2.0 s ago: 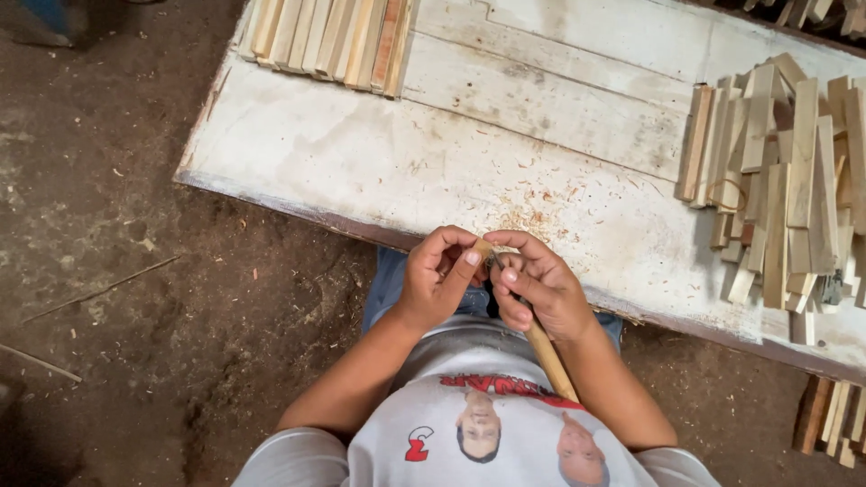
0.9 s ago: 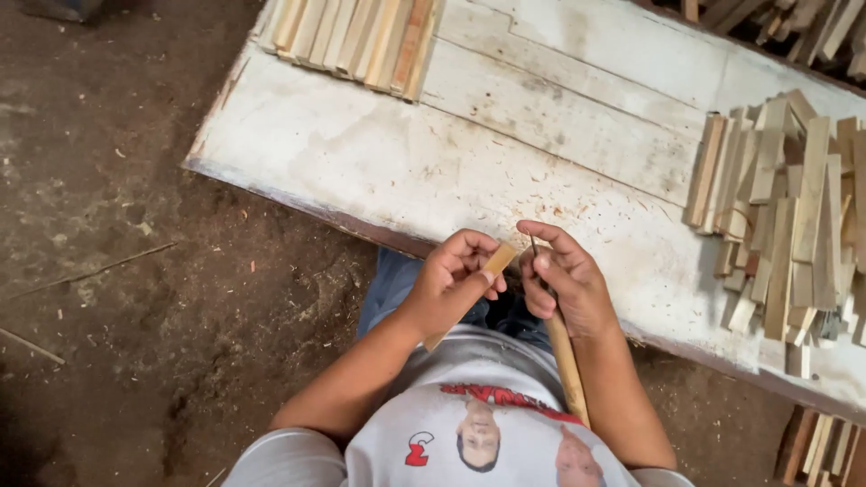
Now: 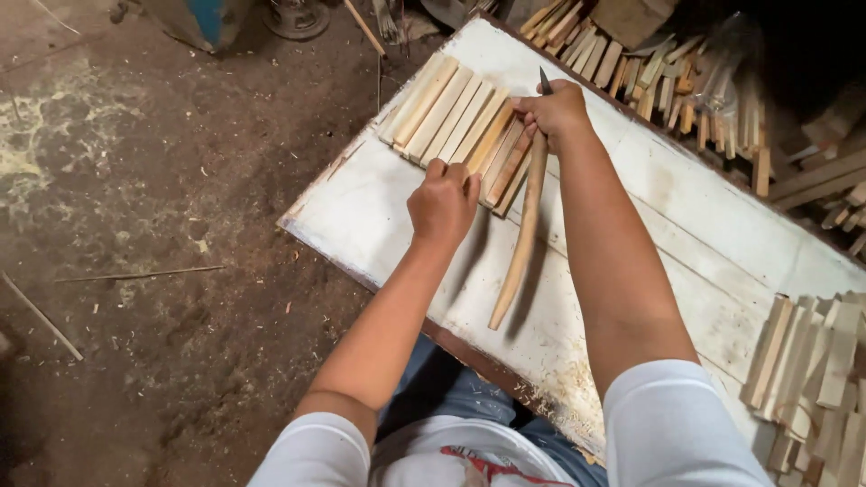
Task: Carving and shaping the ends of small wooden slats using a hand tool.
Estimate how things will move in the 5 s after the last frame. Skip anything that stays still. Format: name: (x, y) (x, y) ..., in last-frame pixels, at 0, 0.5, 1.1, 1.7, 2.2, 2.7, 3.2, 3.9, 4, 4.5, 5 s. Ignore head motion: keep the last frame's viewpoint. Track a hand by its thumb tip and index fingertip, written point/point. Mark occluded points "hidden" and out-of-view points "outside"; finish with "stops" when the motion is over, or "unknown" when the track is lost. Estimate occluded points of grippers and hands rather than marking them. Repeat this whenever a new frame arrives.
carving knife with long wooden handle: (530, 210) (668, 448) outside outside outside outside outside outside outside outside outside
pinkish-tan wooden slat: (767, 352) (767, 352) (767, 352) (767, 352) (767, 352) (771, 345) (800, 358) (643, 442) (630, 436) (616, 451) (618, 447)
brown rubber band: hidden hidden hidden (772, 426) outside stops
left hand: (476, 175)/(462, 179) (561, 215)/(535, 197) (770, 408)/(753, 396) (746, 383)/(740, 388) (749, 400)/(766, 380) (793, 335)/(763, 321) (824, 345)/(812, 346) (637, 444)/(646, 419) (621, 438)/(633, 415) (620, 457)/(627, 431) (619, 463)/(623, 445)
right hand: (514, 103)/(536, 93) (624, 343)/(619, 292) outside outside outside outside outside (642, 466)/(641, 414) (626, 459)/(625, 410) (633, 442)/(628, 412) (640, 440)/(636, 411)

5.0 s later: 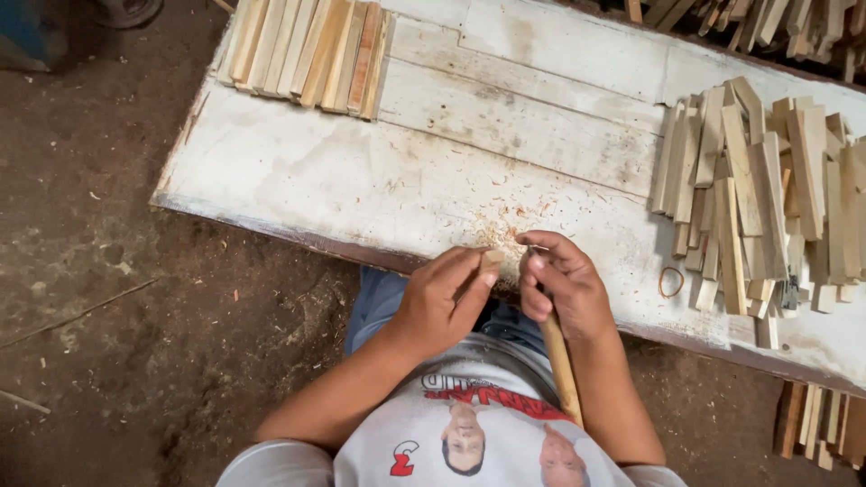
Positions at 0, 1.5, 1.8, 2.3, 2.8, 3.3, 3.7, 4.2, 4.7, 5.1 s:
carving knife with long wooden handle: (553, 338) (532, 354) (543, 340) (526, 353) (526, 352) (534, 343) (526, 350) (536, 338) (521, 349) (549, 344)
pinkish-tan wooden slat: (491, 262) (479, 270) (477, 290) (476, 275) (476, 269) (479, 282) (472, 266) (464, 291) (417, 281) (450, 277)
left hand: (497, 275)/(503, 263) (485, 270)/(480, 273) (491, 293)/(484, 283) (481, 274)/(477, 275) (475, 270)/(472, 274) (488, 284)/(482, 278) (461, 256)/(477, 270) (449, 275)/(477, 305) (347, 237)/(391, 261) (379, 244)/(423, 270)
right hand: (536, 264)/(526, 239) (502, 294)/(490, 260) (518, 270)/(507, 245) (498, 292)/(484, 258) (494, 288)/(483, 262) (508, 276)/(496, 252) (494, 288)/(481, 253) (512, 265)/(502, 243) (478, 297)/(468, 271) (513, 275)/(507, 243)

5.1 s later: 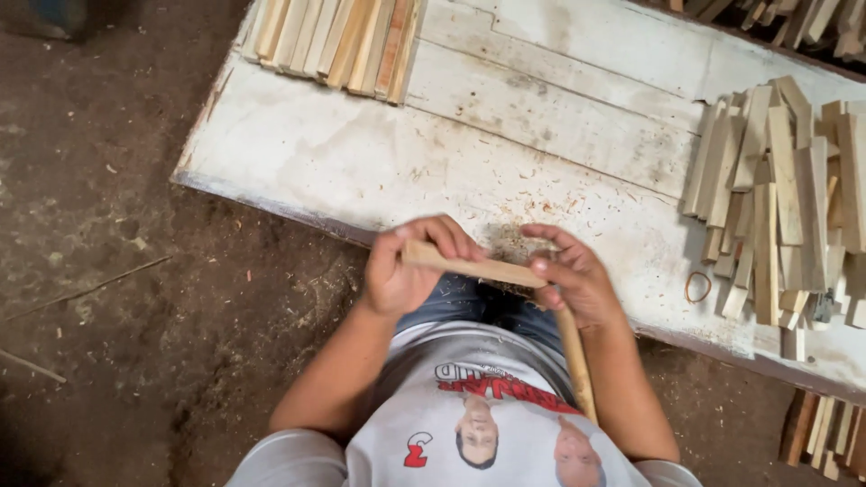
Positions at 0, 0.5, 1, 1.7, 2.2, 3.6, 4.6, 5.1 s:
carving knife with long wooden handle: (570, 338) (574, 320) (549, 341) (563, 333) (541, 346) (556, 335) (536, 350) (546, 335)
pinkish-tan wooden slat: (474, 265) (503, 255) (509, 249) (507, 253) (487, 249) (487, 268) (480, 258) (491, 266)
left hand: (403, 227)/(447, 256) (510, 265)/(519, 252) (505, 258)/(512, 225) (514, 266)/(517, 245) (491, 253)/(488, 257) (496, 272)/(488, 281) (481, 255)/(489, 268) (497, 269)/(501, 275)
right hand: (536, 265)/(531, 232) (556, 242)/(549, 212) (519, 274)/(518, 237) (542, 253)/(533, 228) (509, 281)/(495, 241) (530, 263)/(517, 232) (503, 281)/(488, 241) (522, 264)/(510, 237)

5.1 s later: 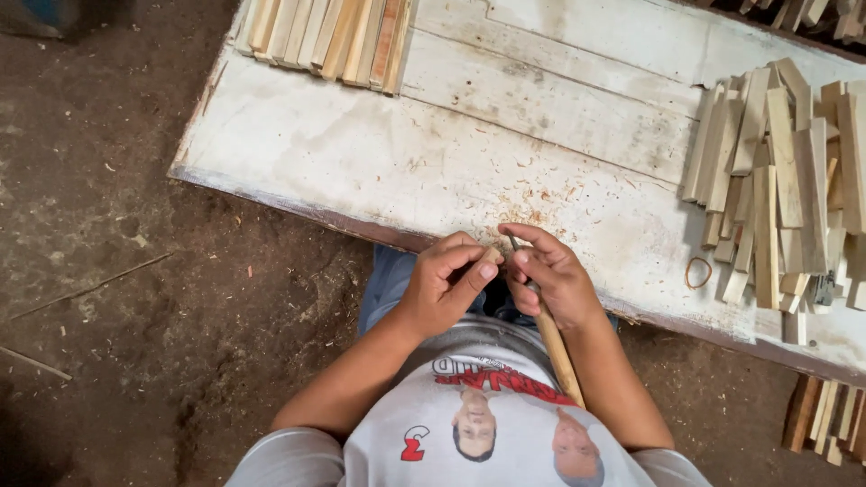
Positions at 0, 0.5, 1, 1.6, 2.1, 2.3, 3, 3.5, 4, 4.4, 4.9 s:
carving knife with long wooden handle: (547, 327) (537, 337) (553, 330) (550, 345) (542, 341) (541, 335) (537, 315) (486, 114) (455, 84) (624, 270) (724, 393)
pinkish-tan wooden slat: (490, 258) (482, 251) (487, 264) (487, 254) (485, 252) (486, 252) (479, 252) (396, 63) (360, 9) (360, 21) (360, 21)
left hand: (496, 261)/(500, 267) (485, 252)/(486, 254) (495, 265)/(494, 270) (475, 251)/(491, 256) (479, 245)/(492, 261) (477, 242)/(494, 266) (473, 253)/(479, 237) (384, 111)/(375, 99) (358, 58)/(343, 58) (538, 133)/(540, 103) (707, 199)/(712, 197)
right hand: (521, 257)/(509, 230) (501, 276)/(488, 239) (527, 259)/(513, 229) (522, 277)/(506, 236) (509, 274)/(498, 245) (512, 270)/(499, 244) (485, 254)/(488, 209) (414, 1)/outside outside (593, 178)/(588, 126) (761, 324)/(748, 282)

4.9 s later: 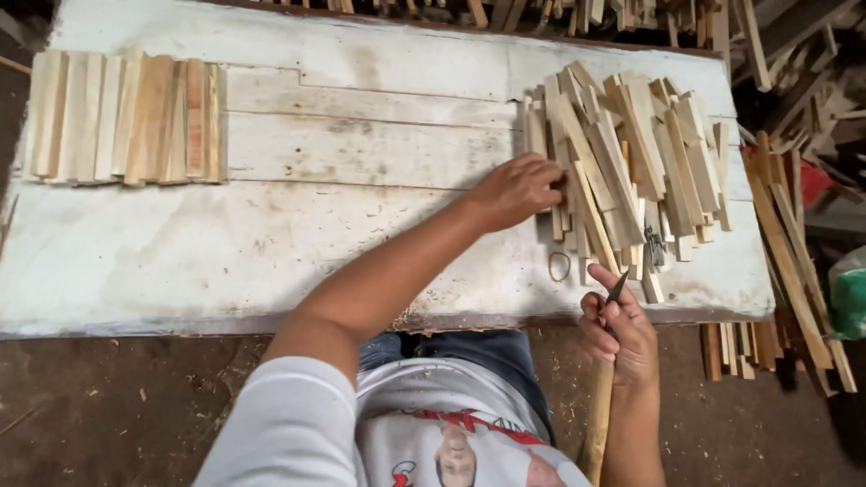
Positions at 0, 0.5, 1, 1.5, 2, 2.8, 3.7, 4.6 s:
carving knife with long wooden handle: (602, 379) (540, 374) (440, 400) (432, 416) (454, 394) (426, 413) (428, 401) (418, 411)
pale cream wooden slat: (556, 183) (417, 192) (365, 311) (360, 324) (367, 330) (365, 324) (356, 328) (356, 326)
left hand: (549, 198)/(551, 196) (439, 196)/(436, 172) (372, 318)/(370, 287) (363, 336)/(361, 308) (373, 342)/(370, 316) (364, 332)/(365, 327) (360, 330)/(358, 329) (351, 331)/(349, 320)
right hand: (610, 305)/(594, 268) (539, 296)/(518, 267) (396, 337)/(379, 289) (389, 351)/(372, 313) (414, 317)/(396, 292) (379, 354)/(362, 317) (384, 341)/(366, 317) (369, 357)/(355, 321)

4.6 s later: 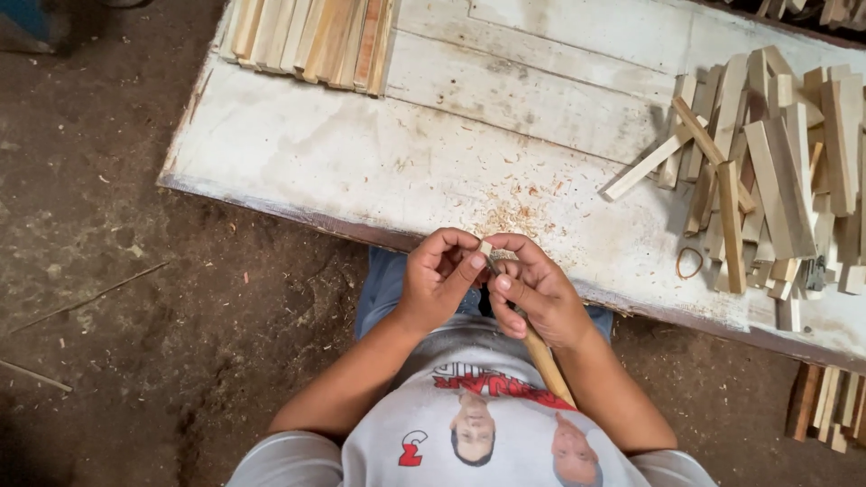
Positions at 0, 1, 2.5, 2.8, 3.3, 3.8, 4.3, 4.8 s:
carving knife with long wooden handle: (533, 344) (542, 332) (552, 340) (557, 323) (530, 338) (549, 333) (525, 337) (525, 335)
pale cream wooden slat: (483, 252) (471, 279) (447, 326) (479, 250) (479, 250) (471, 250) stops
left hand: (480, 254)/(476, 245) (476, 252)/(488, 250) (464, 330)/(486, 324) (485, 261)/(494, 248) (482, 266)/(481, 238) (474, 251)/(479, 265) (470, 256)/(468, 261) (468, 253)/(464, 258)
right hand: (497, 281)/(488, 245) (515, 261)/(502, 235) (495, 280)/(490, 242) (533, 247)/(526, 213) (493, 272)/(486, 238) (524, 258)/(511, 225) (490, 276)/(476, 247) (492, 273)/(478, 246)

